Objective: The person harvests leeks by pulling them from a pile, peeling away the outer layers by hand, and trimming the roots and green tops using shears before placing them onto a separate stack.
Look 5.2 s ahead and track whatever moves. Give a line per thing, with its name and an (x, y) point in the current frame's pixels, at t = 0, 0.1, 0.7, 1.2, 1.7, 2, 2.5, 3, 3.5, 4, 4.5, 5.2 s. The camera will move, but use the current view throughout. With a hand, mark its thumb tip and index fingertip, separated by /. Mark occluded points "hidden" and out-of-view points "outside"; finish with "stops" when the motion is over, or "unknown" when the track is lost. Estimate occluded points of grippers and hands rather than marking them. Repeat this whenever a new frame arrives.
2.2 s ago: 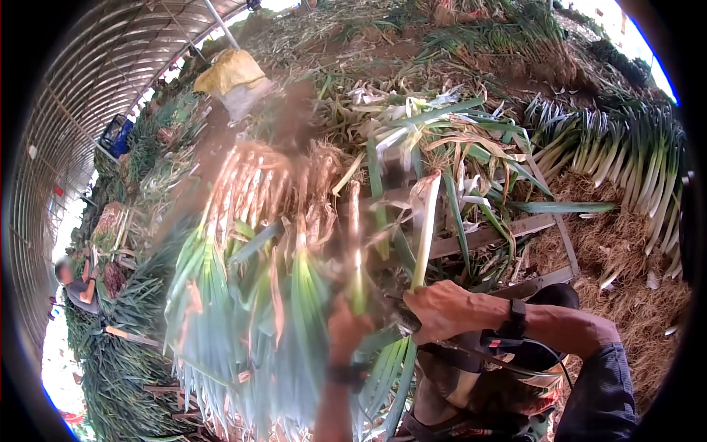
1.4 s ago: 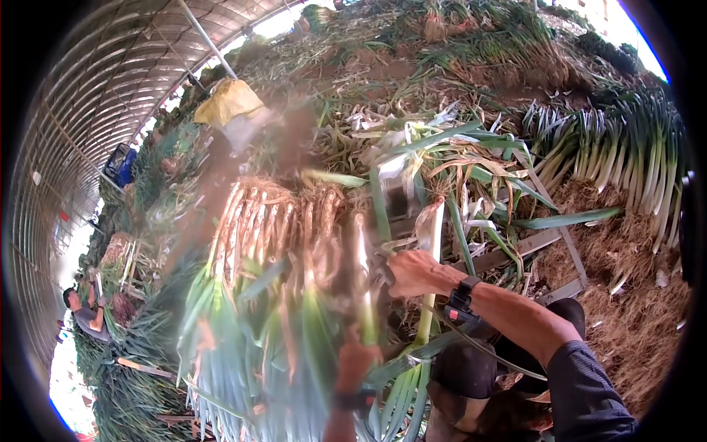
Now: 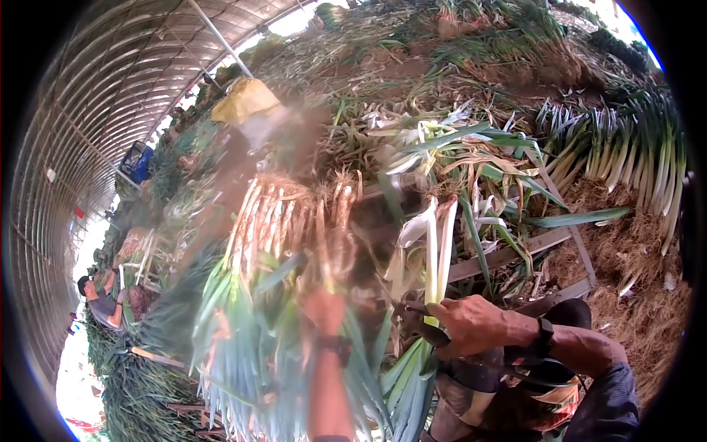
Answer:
dark metal trimming tool: (422, 323) (422, 322) (425, 328) (427, 333) (428, 333) (426, 341) (418, 330) (411, 317) (402, 277) (399, 250) (429, 311) (435, 307)
single leek: (328, 283) (331, 280) (379, 292) (374, 288) (374, 295) (374, 293) (371, 293) (368, 293) (375, 290) (376, 280) (371, 282) (401, 296)
left hand: (335, 295)/(318, 290) (339, 296)/(324, 291) (382, 305)/(365, 295) (381, 310)/(368, 299) (382, 309)/(368, 295) (379, 308)/(371, 299) (372, 307)/(366, 296) (367, 308)/(363, 296) (368, 307)/(366, 292) (371, 303)/(365, 302) (376, 301)/(376, 302) (396, 315)/(382, 303)
right hand: (440, 354)/(440, 316) (440, 354)/(443, 318) (449, 362)/(466, 351) (439, 356)/(433, 329) (443, 361)/(446, 331) (437, 370)/(437, 338) (431, 354)/(434, 331) (425, 341)/(426, 310) (417, 299)/(408, 272) (414, 266)/(401, 241) (446, 338)/(433, 307) (451, 338)/(447, 298)

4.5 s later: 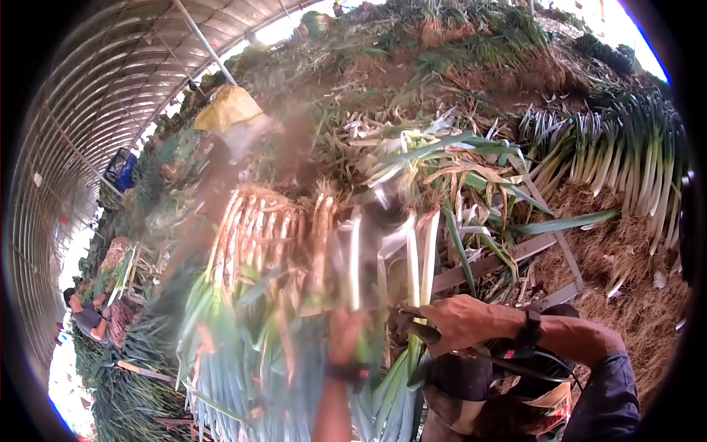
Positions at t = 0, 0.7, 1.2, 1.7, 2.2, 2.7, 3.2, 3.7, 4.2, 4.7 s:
dark metal trimming tool: (414, 324) (421, 319) (390, 342) (390, 345) (386, 343) (390, 334) (395, 365) (388, 325) (382, 302) (372, 268)
single leek: (355, 296) (385, 310) (389, 303) stops
single leek: hidden hidden (316, 286) (316, 286) (316, 286) (328, 291) (348, 311) (350, 307) stops
left hand: (360, 314)/(360, 314) (381, 328)/(367, 316) (324, 307)/(309, 300) (335, 338)/(335, 329) (213, 276)/(191, 265) (338, 310)/(319, 297) (352, 332)/(338, 318) (353, 330)/(340, 321) stops
right hand: (433, 350)/(418, 320) (439, 350)/(433, 310) (411, 370)/(407, 338) (413, 372)/(412, 342) (408, 364)/(404, 337) (410, 361)/(410, 331) (417, 386)/(415, 360) (407, 351)/(410, 326) (397, 327)/(403, 307) (389, 285)/(390, 281)

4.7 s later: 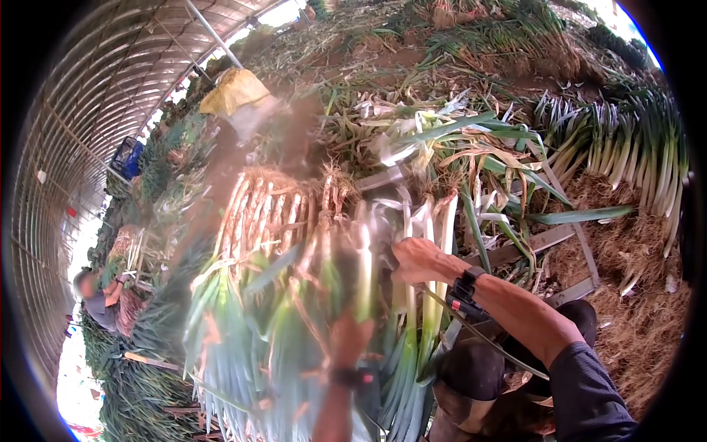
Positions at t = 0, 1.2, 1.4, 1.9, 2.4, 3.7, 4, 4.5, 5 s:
dark metal trimming tool: (387, 256) (459, 288) (480, 283) (482, 273) hidden hidden hidden hidden hidden
single leek: (363, 293) (378, 306) (381, 307) (380, 308) hidden hidden hidden hidden hidden
bunch of peeled leeks: hidden hidden hidden hidden (416, 294) (418, 299) (418, 296) (401, 318) (371, 360)
left hand: (370, 322)/(354, 311) (384, 344)/(373, 329) (389, 345)/(382, 325) (386, 334)/(373, 306) (409, 308)/(396, 298) (423, 309)/(405, 289) (443, 318)/(395, 290) (423, 336)/(391, 308) (390, 385)/(378, 353)
right hand: (404, 274)/(405, 270) (469, 319)/(472, 281) (487, 309)/(497, 275) (469, 306)/(475, 283) (442, 288)/(437, 288) (448, 309)/(426, 302) (437, 297)/(421, 291) (432, 290)/(414, 266) (435, 267)/(413, 222)

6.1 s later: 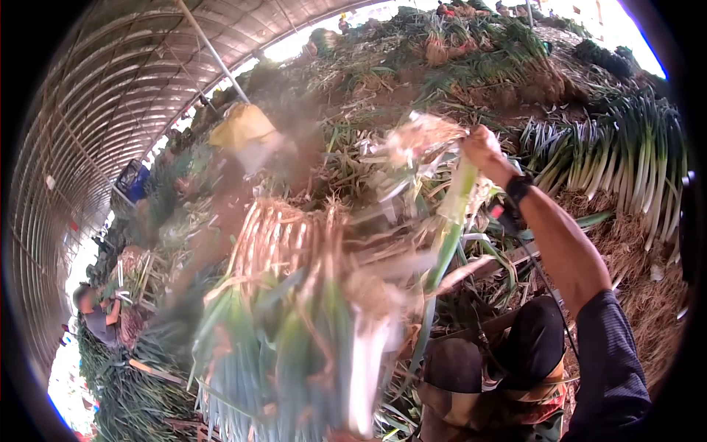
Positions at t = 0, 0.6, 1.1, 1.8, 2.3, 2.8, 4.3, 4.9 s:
bunch of peeled leeks: (362, 409) (333, 399) (367, 396) (365, 400) (380, 398) (390, 397) (297, 368) (182, 292)
handful of leek peelings: (458, 177) (404, 343) (402, 300) (385, 173) (381, 192) (381, 192) hidden hidden
left hand: (347, 431)/(368, 408) (346, 422)/(360, 409) (353, 435)/(367, 419) (370, 425)/(378, 417) (379, 425)/(386, 420) (387, 430)/(392, 427) (329, 373)/(316, 355) (170, 259)/(175, 252)
right hand: (456, 146)/(459, 151) (407, 319)/(378, 300) (383, 259)/(374, 252) (409, 167)/(407, 166) (383, 329)/(374, 316) (407, 285)/(410, 262) (395, 420)/(373, 398) (397, 415)/(392, 416)

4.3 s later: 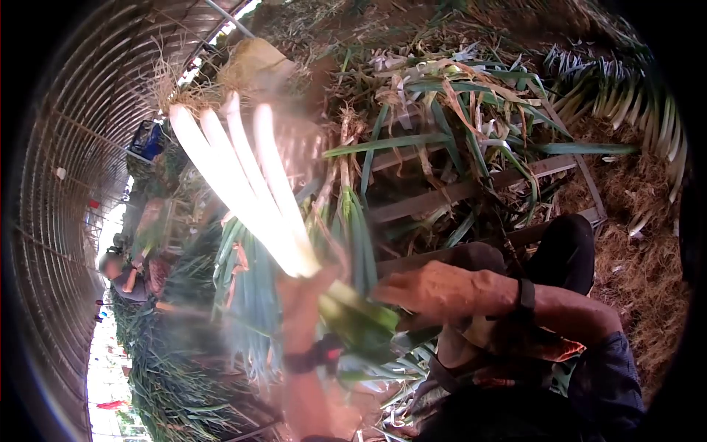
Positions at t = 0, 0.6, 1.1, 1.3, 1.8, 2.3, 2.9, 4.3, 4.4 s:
bunch of peeled leeks: (300, 265) (175, 186) (132, 248) (130, 253) (128, 304) (129, 341) (284, 357) (478, 192) (490, 233)
left hand: (333, 268)/(321, 251) (162, 153)/(170, 151) (107, 275)/(107, 179) (109, 293)/(99, 180) (175, 387)/(101, 188) (128, 390)/(61, 234) (154, 406)/(130, 326) (498, 181)/(508, 137) (512, 225)/(522, 188)
right hand: (404, 329)/(380, 300) (407, 324)/(402, 323) (450, 299)/(440, 288) (447, 291)/(431, 271) (409, 247)/(386, 231) (431, 250)/(404, 236) (401, 230)/(392, 227) (583, 225)/(583, 162) (583, 263)/(583, 177)

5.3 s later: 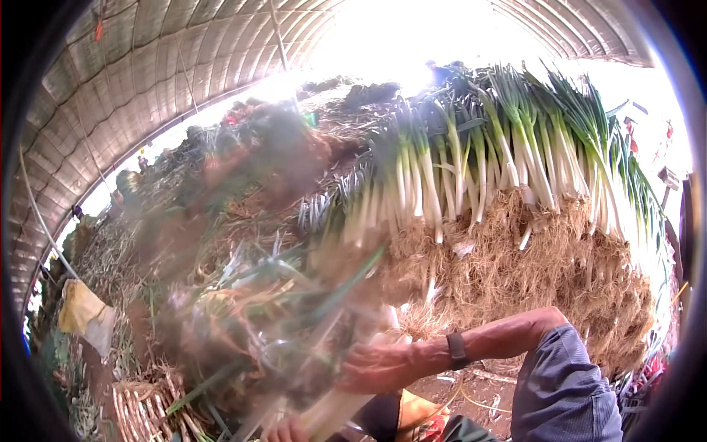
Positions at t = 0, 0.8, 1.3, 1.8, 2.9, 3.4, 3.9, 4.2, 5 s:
dark metal trimming tool: hidden hidden hidden hidden (281, 399) (237, 400) (237, 400) (232, 403) (248, 400)
bunch of peeled leeks: (329, 411) (325, 113) (377, 148) (410, 174) hidden hidden hidden hidden hidden
left hand: (310, 434)/(291, 416) (266, 212)/(273, 147) unknown
right hand: (369, 387)/(339, 382) (384, 176)/(383, 141) unknown

